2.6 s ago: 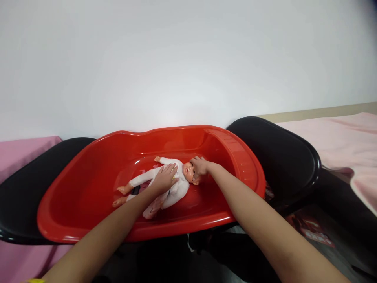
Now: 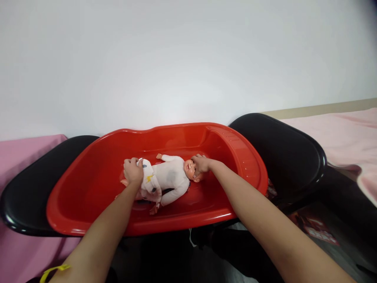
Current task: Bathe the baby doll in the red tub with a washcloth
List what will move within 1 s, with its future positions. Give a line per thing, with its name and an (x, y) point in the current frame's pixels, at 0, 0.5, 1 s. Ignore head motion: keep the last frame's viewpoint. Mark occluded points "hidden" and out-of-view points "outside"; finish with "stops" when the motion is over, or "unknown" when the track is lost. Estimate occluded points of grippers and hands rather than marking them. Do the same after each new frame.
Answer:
white patterned washcloth: (146, 180) (153, 179) (159, 177)

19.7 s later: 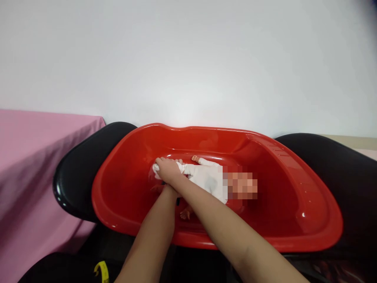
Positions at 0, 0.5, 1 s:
white patterned washcloth: (165, 167) (182, 166) (195, 164)

